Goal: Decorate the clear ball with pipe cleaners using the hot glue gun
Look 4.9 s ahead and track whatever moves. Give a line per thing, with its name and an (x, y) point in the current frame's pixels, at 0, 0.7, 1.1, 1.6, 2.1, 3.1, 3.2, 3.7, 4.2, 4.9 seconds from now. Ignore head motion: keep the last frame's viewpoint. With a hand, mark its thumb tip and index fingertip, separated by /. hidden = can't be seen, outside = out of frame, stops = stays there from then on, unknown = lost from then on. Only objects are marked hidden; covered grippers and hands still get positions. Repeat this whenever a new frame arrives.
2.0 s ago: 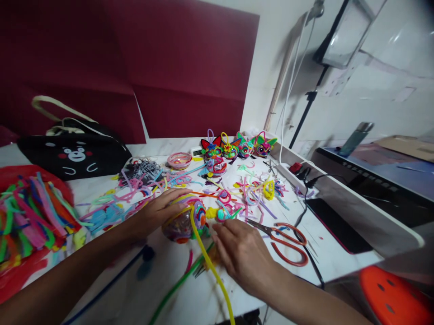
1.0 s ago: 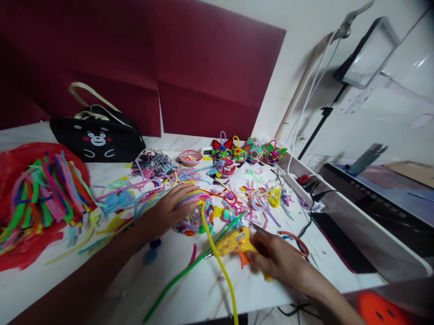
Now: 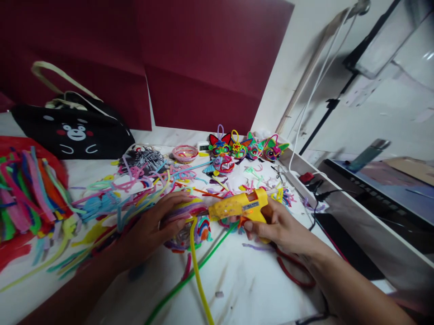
clear ball decorated with pipe cleaners: (188, 227) (187, 228) (186, 229) (185, 229) (186, 228) (191, 227) (193, 227) (194, 225) (193, 226) (196, 221)
yellow hot glue gun: (239, 207) (233, 207) (231, 205) (229, 203) (233, 202) (233, 251) stops
long yellow pipe cleaner: (197, 274) (194, 274) (193, 275) (191, 276) (192, 278) (198, 287) (199, 287) (204, 278) (198, 277) (202, 279)
left hand: (185, 221)/(190, 200) (185, 223)/(191, 202) (185, 223)/(191, 203) (184, 224)/(191, 203) (183, 223)/(191, 203) (191, 218)/(197, 200) (193, 218)/(200, 200) (198, 218)/(205, 202) (197, 216)/(206, 203) (199, 213)/(201, 195)
right hand: (243, 224)/(245, 217) (239, 225)/(238, 216) (237, 223)/(236, 214) (234, 217)/(239, 212) (239, 219)/(241, 213) (248, 252)/(248, 245) (246, 246)/(241, 241) (210, 226)/(211, 228) (205, 223)/(214, 219) (208, 216)/(205, 194)

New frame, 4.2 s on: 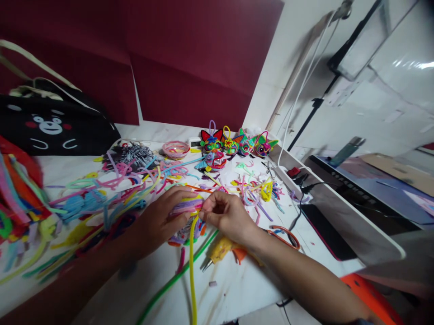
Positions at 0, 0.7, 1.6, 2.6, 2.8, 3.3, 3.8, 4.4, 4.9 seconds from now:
clear ball decorated with pipe cleaners: (185, 221) (189, 216) (188, 211) (184, 212) (183, 211) (183, 211) (182, 209) stops
long yellow pipe cleaner: (192, 269) (196, 271) (197, 276) (189, 228) (191, 228) (195, 216) (194, 213) stops
left hand: (190, 211)/(198, 198) (191, 207)/(193, 191) (194, 215)/(192, 192) (189, 244)/(189, 224) (188, 245)/(194, 225) (183, 241)/(195, 228) (177, 238)/(198, 224) (179, 238)/(197, 226) (187, 237)/(193, 226)
right hand: (198, 217)/(206, 213) (200, 210)/(197, 190) (198, 208)/(197, 192) (194, 208)/(196, 192) (195, 208)/(196, 192) (198, 206)/(197, 193) (197, 203)/(197, 191) stops

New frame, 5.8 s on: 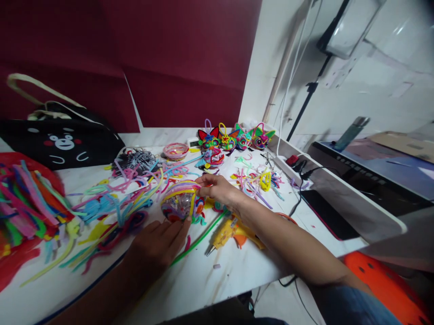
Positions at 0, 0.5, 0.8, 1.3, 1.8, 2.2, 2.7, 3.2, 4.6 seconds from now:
yellow hot glue gun: (227, 232) (227, 232) (227, 232) (227, 232) (227, 232) (230, 231) (236, 229) (242, 205) (220, 211)
long yellow pipe cleaner: (192, 207) (194, 255) (189, 255) (186, 256) (186, 255) (188, 255) (188, 252) (189, 250) (186, 248)
left hand: (184, 230)/(191, 221) (186, 213)/(190, 210) (188, 197)/(191, 191) (186, 198)/(188, 190) (180, 195)/(186, 182) (179, 195)/(185, 184) stops
right hand: (196, 195)/(196, 186) (195, 197)/(194, 186) (195, 198)/(194, 187) (190, 199)/(193, 185) (203, 200)/(204, 194) (248, 238)/(242, 228) (255, 239)/(249, 230) (238, 223)/(242, 219) (221, 225)/(220, 224)

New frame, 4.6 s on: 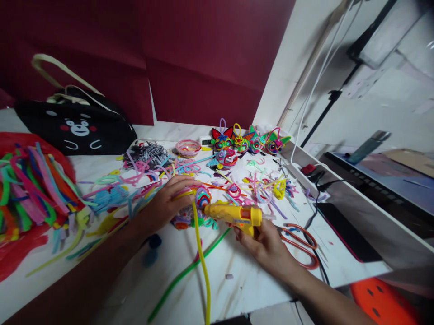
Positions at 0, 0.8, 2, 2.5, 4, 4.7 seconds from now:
yellow hot glue gun: (236, 216) (237, 242) (209, 254) (202, 248) (208, 253) (209, 251)
long yellow pipe cleaner: (201, 253) (203, 255) (204, 206) stops
right hand: (239, 231)/(238, 230) (242, 261)/(236, 237) (221, 280)/(225, 248) (216, 260)/(211, 236) (223, 264)/(218, 237) (224, 261)/(219, 234)

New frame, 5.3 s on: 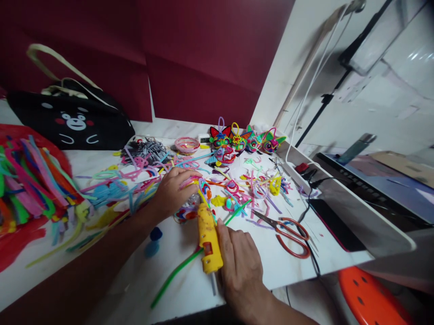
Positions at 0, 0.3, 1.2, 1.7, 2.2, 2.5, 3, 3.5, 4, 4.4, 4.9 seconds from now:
yellow hot glue gun: (209, 238) (212, 242) (209, 237) (208, 235) (214, 242) (215, 244) (238, 265) (234, 233) (229, 211) (236, 213) (236, 213)
long yellow pipe cleaner: (203, 198) (204, 199) (203, 197) (203, 197) (204, 199) (204, 200) (206, 208) (214, 235) (212, 240) (206, 224) (198, 204)
right hand: (223, 246)/(217, 222) (226, 251)/(221, 227) (224, 243)/(217, 220) (224, 243)/(215, 221) (228, 251)/(222, 227) (228, 252)/(222, 228) (245, 271)/(246, 241) (250, 237)/(236, 223) (243, 216)/(231, 202) (202, 234)/(202, 210) (207, 225)/(198, 210)

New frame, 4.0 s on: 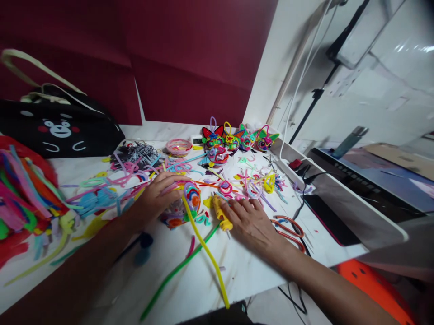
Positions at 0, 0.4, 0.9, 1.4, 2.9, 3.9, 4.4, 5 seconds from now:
clear ball decorated with pipe cleaners: (181, 204) (181, 204) (181, 204) (182, 203) (184, 202) (181, 195) stops
yellow hot glue gun: (222, 213) (228, 214) (228, 214) (228, 214) (228, 214) (228, 214) (228, 219) (235, 214)
long yellow pipe cleaner: (204, 245) (196, 228) (188, 208) (188, 205) (188, 199) (195, 236) (193, 238) (189, 233)
left hand: (182, 190)/(188, 181) (183, 190)/(189, 183) (183, 190)/(188, 182) (183, 189)/(187, 182) (185, 202)/(189, 183) (186, 193)/(186, 168) stops
right hand: (236, 217)/(224, 203) (191, 240)/(191, 214) (198, 230)/(188, 214) (198, 230)/(189, 214) (199, 226)/(190, 212) (262, 235)/(252, 219) (246, 227)/(241, 213) (250, 217)/(237, 211)

